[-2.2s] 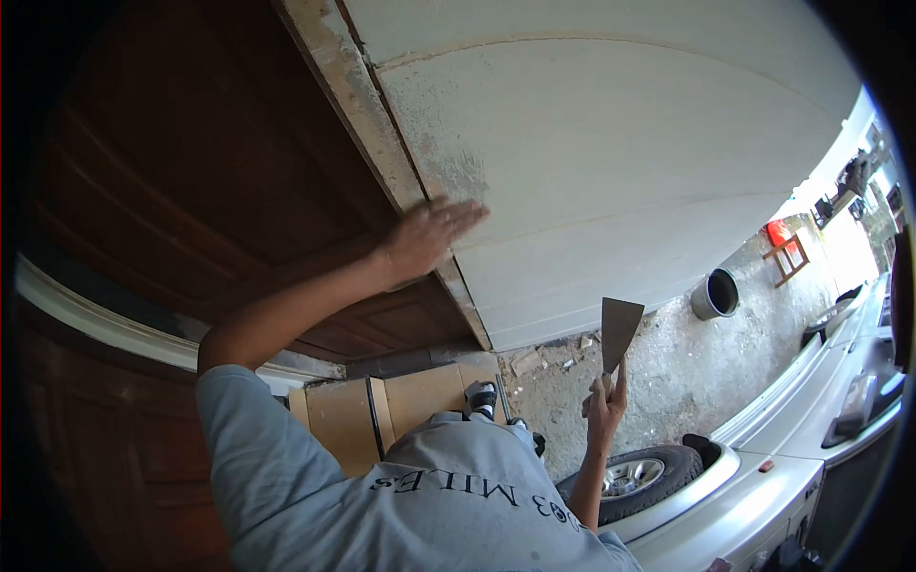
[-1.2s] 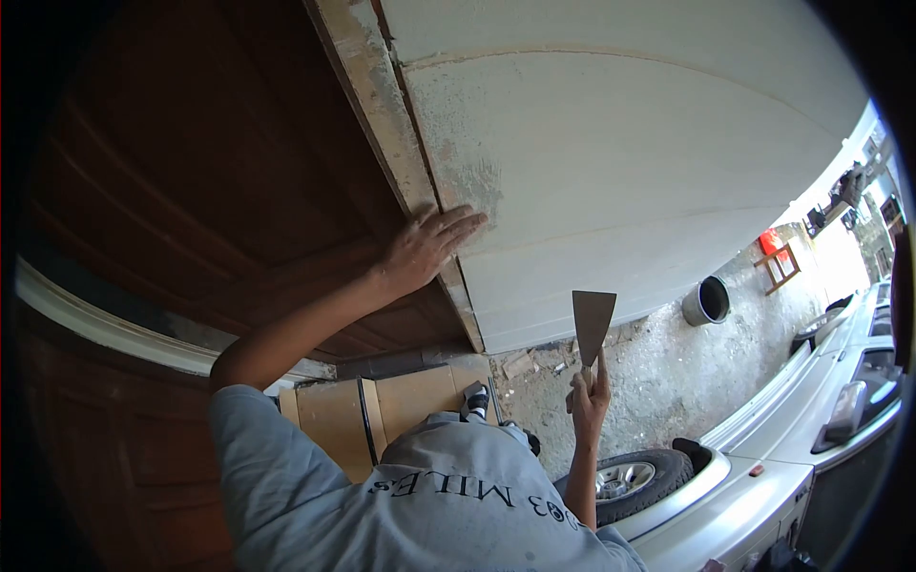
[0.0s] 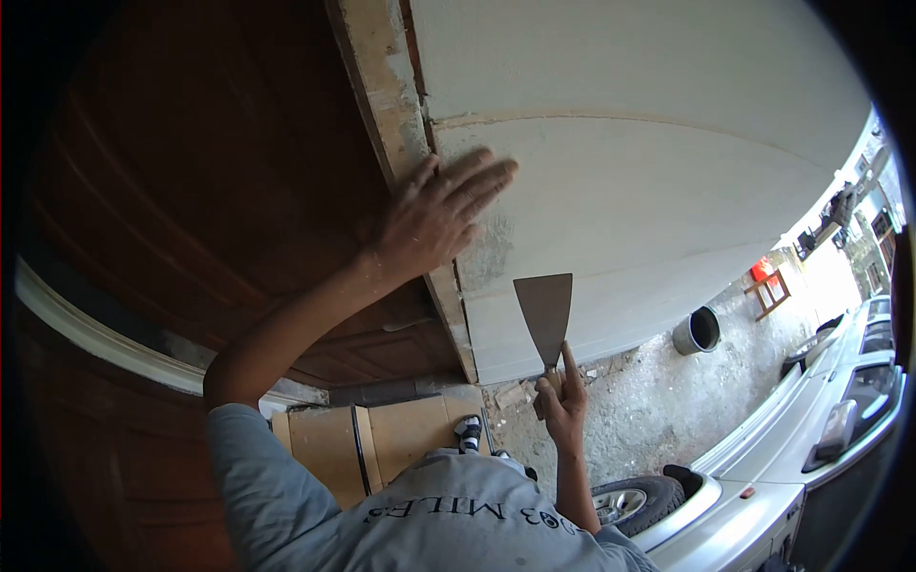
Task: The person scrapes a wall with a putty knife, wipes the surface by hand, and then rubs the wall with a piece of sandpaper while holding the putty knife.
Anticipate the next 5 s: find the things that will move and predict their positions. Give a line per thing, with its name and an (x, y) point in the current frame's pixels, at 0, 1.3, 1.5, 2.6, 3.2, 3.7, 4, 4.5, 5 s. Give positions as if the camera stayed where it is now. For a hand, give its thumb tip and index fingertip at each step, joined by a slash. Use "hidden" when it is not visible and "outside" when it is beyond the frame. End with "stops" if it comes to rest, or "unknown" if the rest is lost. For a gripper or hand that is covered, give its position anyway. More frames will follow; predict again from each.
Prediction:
metal putty knife with pale handle: (548, 335) (515, 254) (516, 255) (505, 246) stops
left hand: (481, 233)/(509, 176) (479, 205)/(486, 236) (484, 212)/(489, 241) (468, 198)/(474, 235) (476, 203)/(479, 239) (484, 206)/(477, 243) (482, 196)/(485, 231) (483, 200)/(488, 233) (484, 204)/(485, 235)
right hand: (543, 383)/(565, 344) (520, 319)/(535, 271) (519, 320)/(532, 273) (511, 309)/(529, 271) (510, 308)/(530, 272) (512, 312)/(532, 277) (513, 306)/(528, 273) (512, 308)/(526, 276) (506, 313)/(521, 281)

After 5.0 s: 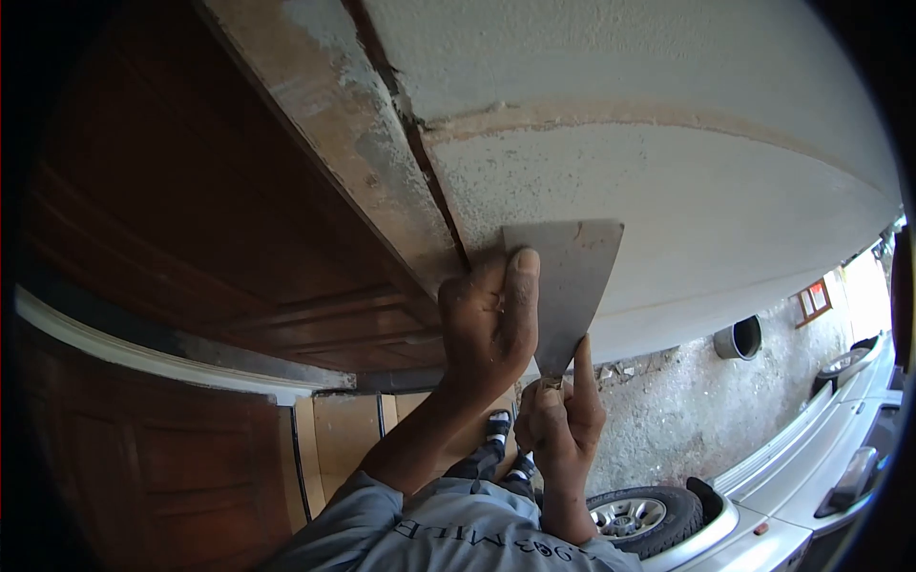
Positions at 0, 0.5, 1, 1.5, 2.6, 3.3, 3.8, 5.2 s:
left hand: (528, 253)/(527, 295) (522, 241)/(521, 292) (527, 243)/(515, 295) (528, 252)/(527, 298) (528, 250)/(523, 300) (537, 265)/(527, 299) (507, 341)/(538, 312) (507, 306)/(530, 280)

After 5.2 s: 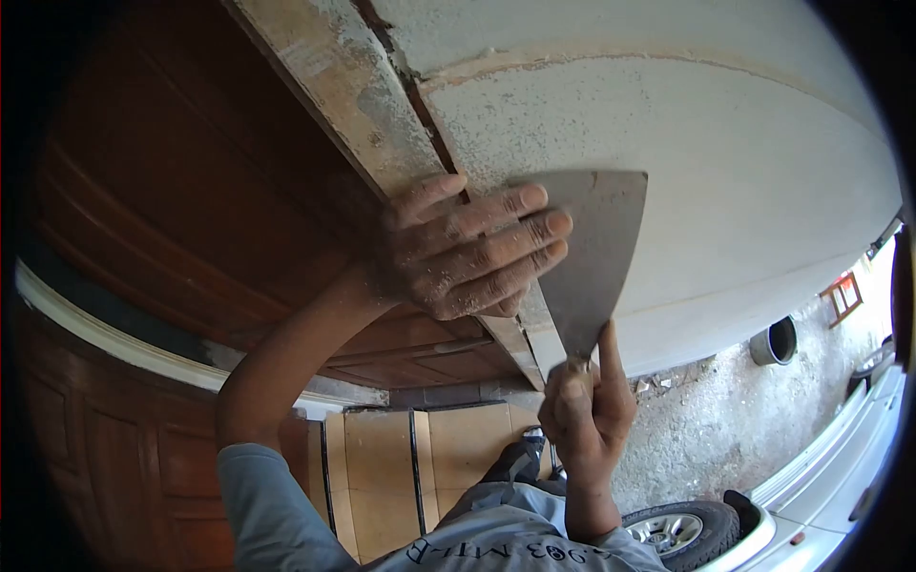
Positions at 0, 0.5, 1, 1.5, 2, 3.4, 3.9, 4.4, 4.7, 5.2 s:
metal putty knife with pale handle: (582, 282) (578, 276) (584, 263) (588, 256) (589, 285) (574, 259) (570, 258) (570, 262) (570, 247) (584, 270)
left hand: (527, 288)/(549, 257) (532, 294)/(553, 253) (530, 294)/(547, 248) (525, 278)/(554, 217) (531, 298)/(552, 260) (520, 274)/(538, 229) (516, 285)/(541, 228) (506, 271)/(543, 209) (513, 269)/(546, 219) (528, 309)/(560, 253)
right hand: (570, 378)/(592, 320) (565, 382)/(592, 318) (577, 378)/(603, 310) (627, 352)/(604, 286) (587, 391)/(610, 318) (553, 380)/(590, 304) (558, 373)/(595, 296) (562, 386)/(597, 306) (564, 375)/(596, 298) (572, 380)/(595, 310)

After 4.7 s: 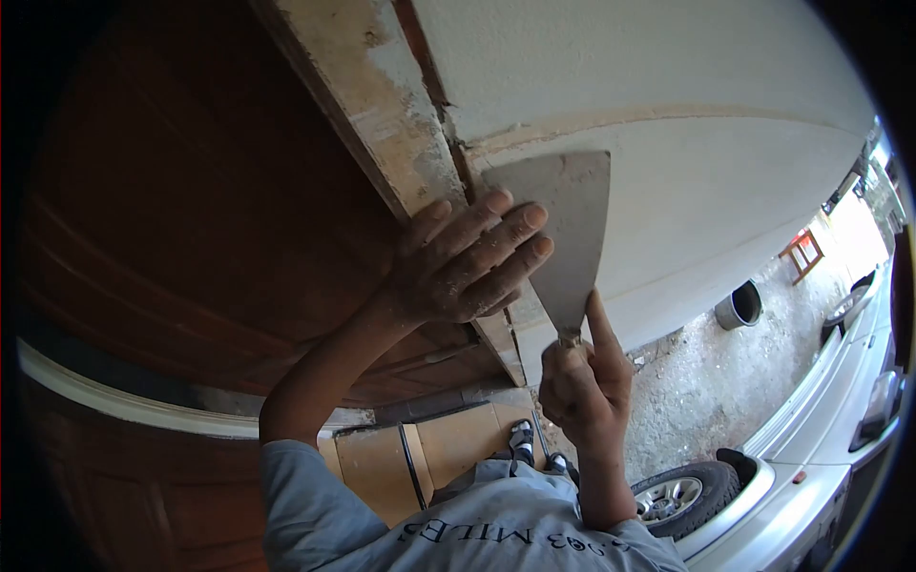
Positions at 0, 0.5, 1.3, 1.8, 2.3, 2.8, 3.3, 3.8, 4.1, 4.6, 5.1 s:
metal putty knife with pale handle: (564, 262) (572, 276) (626, 329) (655, 446) (622, 419) (484, 444) (472, 455) (451, 479) (456, 466) (463, 461) (531, 521)
small piece of brown sandpaper: hidden hidden outside outside outside outside outside outside outside (766, 537) (596, 525)
left hand: (524, 283)/(550, 245) (533, 311)/(555, 266) (511, 277)/(532, 214) (642, 473)/(637, 462) (612, 445)/(599, 447) (481, 461)/(468, 454) (466, 476)/(456, 472) (448, 498)/(437, 495) (453, 488)/(444, 487) (475, 476)/(465, 489) (580, 535)/(569, 537)
right hand: (572, 356)/(583, 296) (575, 360)/(581, 305) (612, 385)/(637, 342) (642, 488)/(658, 462) (728, 554)/(742, 557) outside outside outside outside/(762, 571) (766, 537)/(777, 533) (596, 541)/(584, 564)

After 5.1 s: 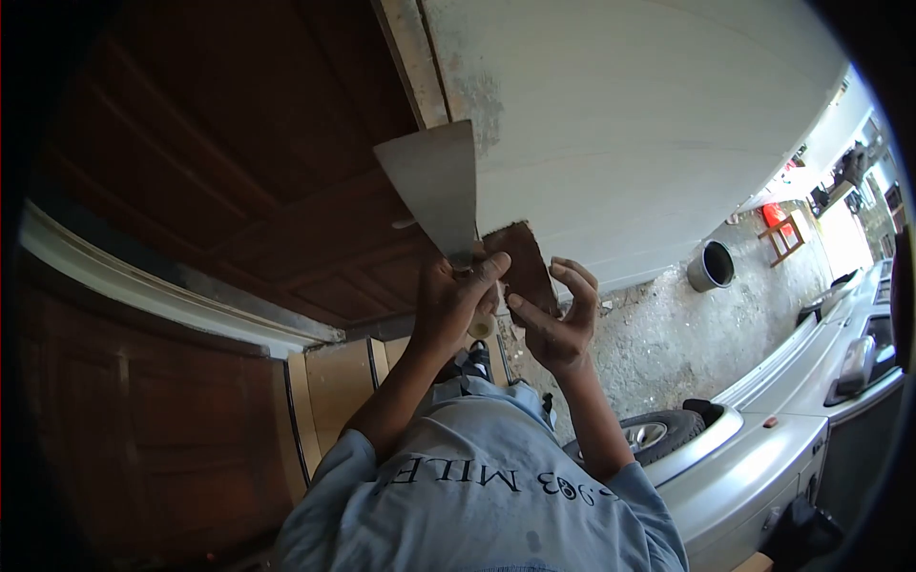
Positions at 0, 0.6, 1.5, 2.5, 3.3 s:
metal putty knife with pale handle: (449, 222) (422, 194) outside (339, 8) (338, 12)
small piece of brown sandpaper: (521, 267) (450, 231) (460, 89) (461, 80) (455, 13)
left hand: (499, 255)/(491, 265) (431, 216)/(430, 217) (304, 16)/(322, 39) (342, 30)/(371, 10) (344, 35)/(382, 32)
right hand: (526, 304)/(509, 302) (453, 224)/(446, 216) (446, 91)/(458, 74) (413, 86)/(459, 62) (407, 39)/(447, 3)

